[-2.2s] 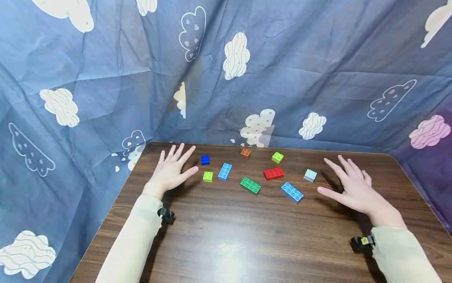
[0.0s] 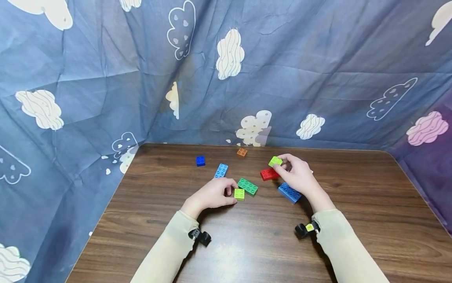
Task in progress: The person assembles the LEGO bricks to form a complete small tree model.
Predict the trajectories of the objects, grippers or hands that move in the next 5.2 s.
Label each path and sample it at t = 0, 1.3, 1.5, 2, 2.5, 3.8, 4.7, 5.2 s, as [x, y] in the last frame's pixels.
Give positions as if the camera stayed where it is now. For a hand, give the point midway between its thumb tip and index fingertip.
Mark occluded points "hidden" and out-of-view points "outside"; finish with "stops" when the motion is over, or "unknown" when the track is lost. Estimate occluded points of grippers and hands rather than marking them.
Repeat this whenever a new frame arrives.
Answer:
lime green square brick: [239, 194] [249, 193] stops
lime green square brick: [275, 163] [255, 188] stops
left hand: [244, 196] [257, 194] stops
right hand: [284, 162] [264, 187] [262, 189] stops

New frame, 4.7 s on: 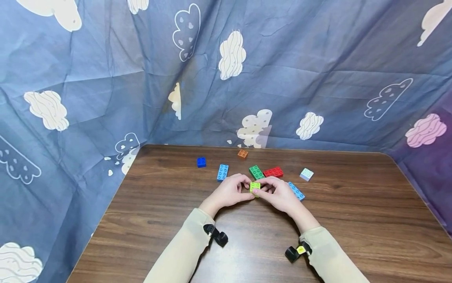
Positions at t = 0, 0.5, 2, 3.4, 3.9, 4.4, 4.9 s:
right hand: [261, 187] [262, 185] [320, 169] [313, 173] [313, 174] [315, 171] [315, 166]

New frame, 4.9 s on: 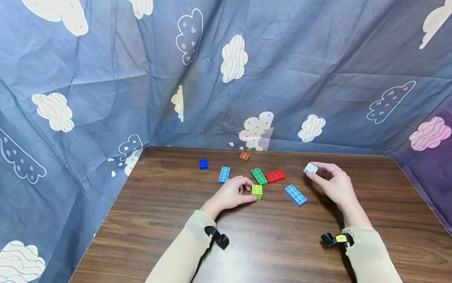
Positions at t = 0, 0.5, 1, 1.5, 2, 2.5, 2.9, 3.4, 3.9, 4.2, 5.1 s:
pale blue square brick: [311, 169] [303, 165] [285, 166] [272, 171] [263, 179] [260, 181] stops
right hand: [318, 168] [310, 164] [291, 166] [278, 171] [269, 178] [266, 181] stops

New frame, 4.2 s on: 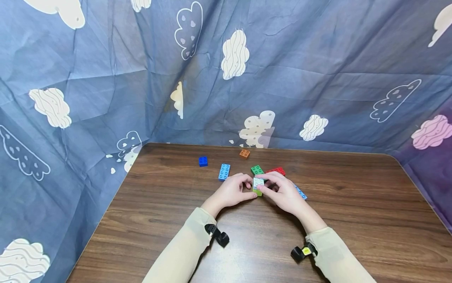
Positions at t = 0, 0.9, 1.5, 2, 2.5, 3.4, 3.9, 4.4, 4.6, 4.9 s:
left hand: [262, 191] [262, 191] [262, 191] [262, 191] [262, 191] [262, 190] [262, 191] [258, 185] [245, 171] [233, 164]

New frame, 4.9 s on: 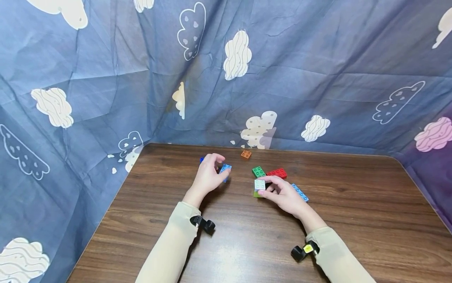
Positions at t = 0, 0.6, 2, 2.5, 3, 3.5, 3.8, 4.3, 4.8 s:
long blue brick: [225, 171] [224, 171] [243, 177] [246, 182] [249, 184] stops
left hand: [234, 165] [232, 169] [258, 175] [262, 181] [265, 183] stops

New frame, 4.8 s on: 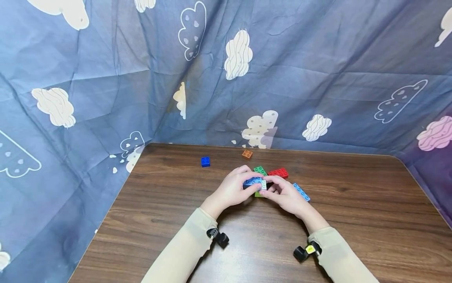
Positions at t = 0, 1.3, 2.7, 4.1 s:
long blue brick: [302, 193] [302, 193] [299, 191] [281, 181]
right hand: [268, 186] [291, 178] [301, 192] [280, 179]

